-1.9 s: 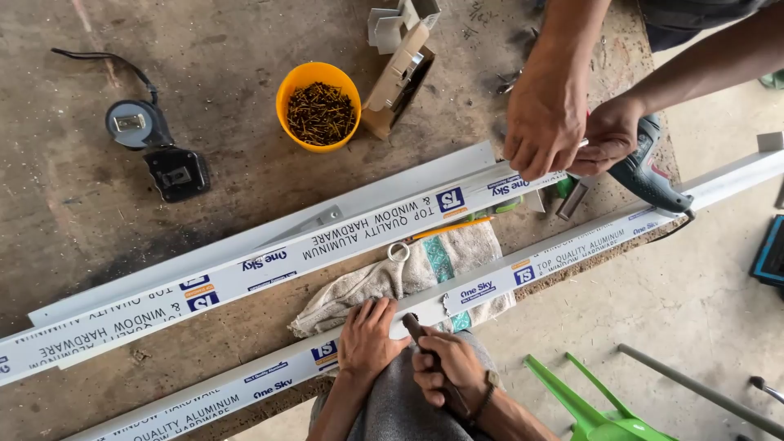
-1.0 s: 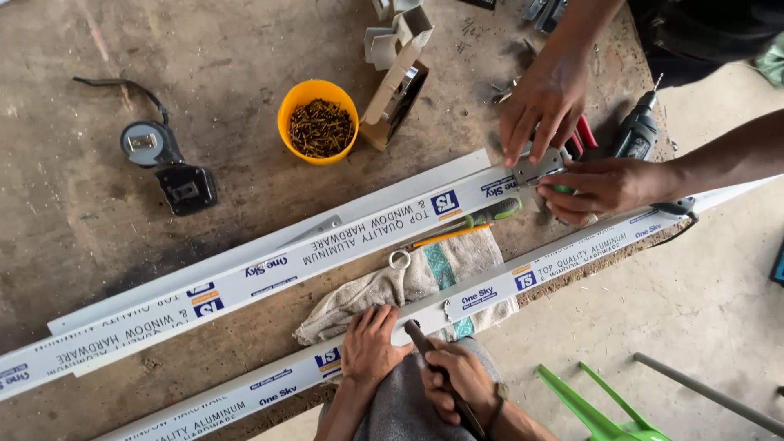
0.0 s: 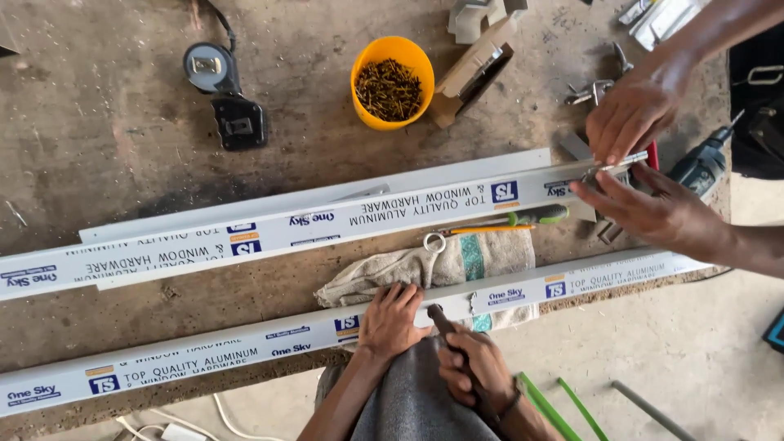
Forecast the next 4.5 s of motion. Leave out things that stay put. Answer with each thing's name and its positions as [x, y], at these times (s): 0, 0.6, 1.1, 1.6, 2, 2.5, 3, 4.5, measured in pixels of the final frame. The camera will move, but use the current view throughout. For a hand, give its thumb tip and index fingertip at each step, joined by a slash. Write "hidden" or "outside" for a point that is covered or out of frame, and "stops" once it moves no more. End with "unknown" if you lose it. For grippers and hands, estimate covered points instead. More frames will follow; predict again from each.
right hand: [446, 332]/[459, 354] [452, 346]/[447, 348] [453, 347]/[437, 335] [449, 343]/[435, 330] [444, 335]/[446, 336] [451, 334]/[452, 332] [444, 344]/[435, 352] [452, 358]/[438, 326]

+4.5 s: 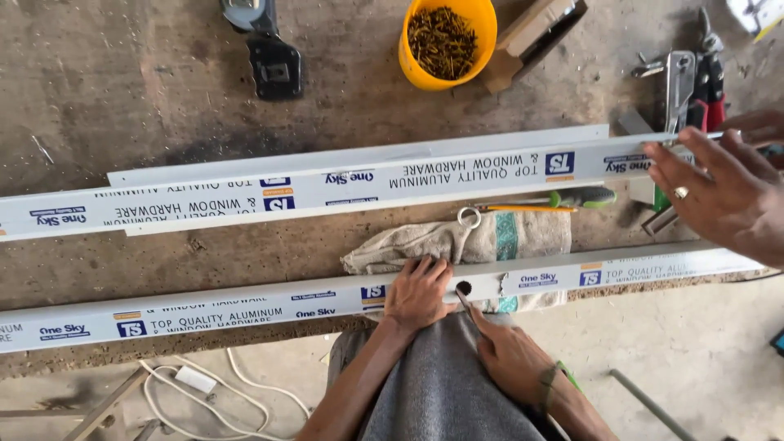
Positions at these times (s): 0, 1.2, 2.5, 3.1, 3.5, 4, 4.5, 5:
dark metal hand file: [496, 344] [494, 327] [494, 339] [505, 347] [511, 346] stops
right hand: [482, 337]/[468, 304] [478, 305]/[463, 298] [468, 326]/[463, 299] [490, 327]/[479, 326] [490, 311]/[503, 332] [496, 312]/[506, 340] [498, 316]/[488, 310] [498, 317]/[475, 300]

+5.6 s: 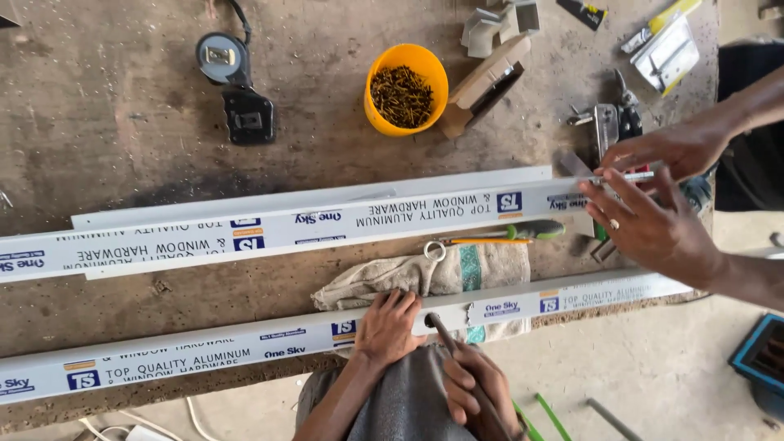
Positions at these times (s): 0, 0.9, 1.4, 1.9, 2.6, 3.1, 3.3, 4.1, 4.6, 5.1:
dark metal hand file: [473, 377] [475, 371] [472, 375] [471, 376] [468, 378] [460, 384] [462, 391] [466, 380] stops
right hand: [455, 349]/[438, 337] [460, 342]/[446, 335] [446, 343]/[456, 351] [444, 342]/[449, 344] [449, 358]/[446, 361] [437, 356]/[450, 383] [447, 380]/[426, 359] [445, 373]/[433, 342] [449, 379]/[433, 343] [449, 379]/[434, 340]

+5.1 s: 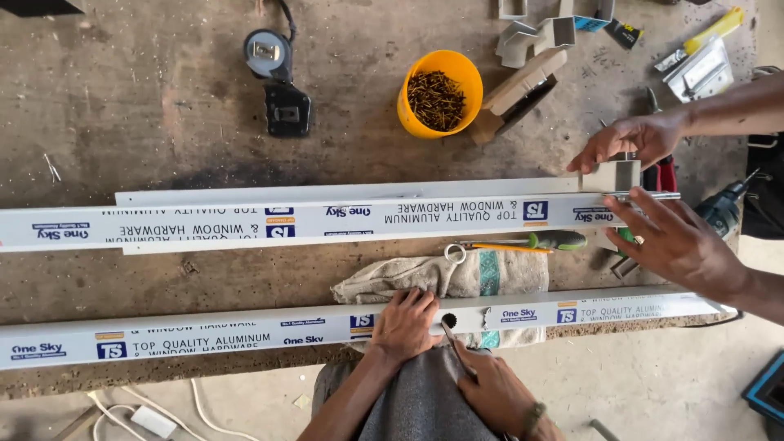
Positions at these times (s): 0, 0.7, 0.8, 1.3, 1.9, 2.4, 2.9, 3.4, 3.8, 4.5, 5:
dark metal hand file: [477, 379] [484, 382] [484, 384] [492, 374] [492, 374] [486, 372] [491, 382] [490, 375] [478, 375] [481, 380] [496, 379]
right hand: [463, 376]/[449, 338] [474, 377]/[452, 327] [466, 374]/[448, 327] [468, 344]/[456, 336] [471, 343]/[464, 342] [466, 341]/[464, 342] [473, 349]/[469, 346] [472, 350]/[455, 335] [456, 364]/[439, 336] [471, 379]/[453, 339] [470, 373]/[453, 338]

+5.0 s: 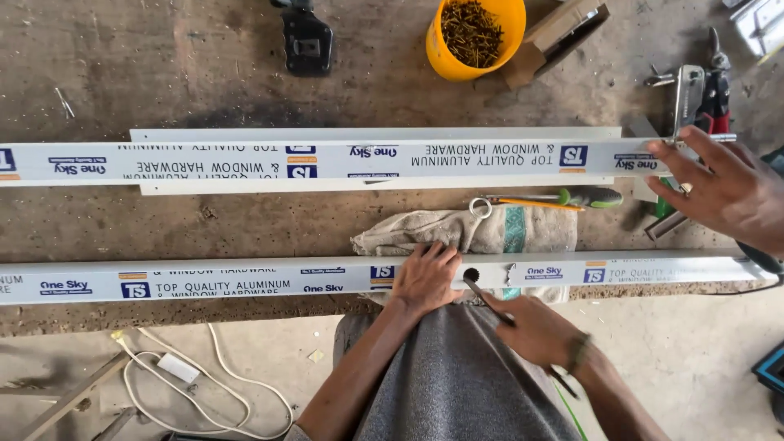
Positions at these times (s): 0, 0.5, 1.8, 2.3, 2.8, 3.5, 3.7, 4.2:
dark metal hand file: [521, 333] [504, 333] [518, 338] [505, 334] [517, 348] [526, 326] stops
right hand: [494, 326]/[477, 292] [486, 321]/[475, 296] [482, 315]/[471, 288] [487, 317]/[480, 336] [494, 331]/[487, 309] [498, 321]/[504, 331] [494, 317]/[485, 298] [492, 319]/[500, 327]

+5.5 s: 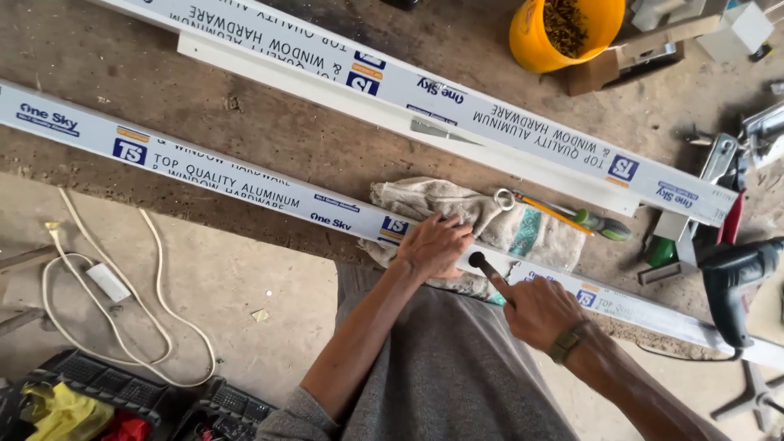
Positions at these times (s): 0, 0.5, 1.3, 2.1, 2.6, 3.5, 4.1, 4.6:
dark metal hand file: [527, 312] [531, 323] [523, 317] [509, 331] [512, 310] [509, 311] [506, 323] [515, 320]
right hand: [508, 310]/[497, 294] [504, 307]/[490, 293] [501, 289]/[489, 280] [502, 295]/[493, 292] [502, 282]/[483, 267] [505, 277]/[505, 282] [504, 284]/[502, 282] [510, 281]/[518, 302]

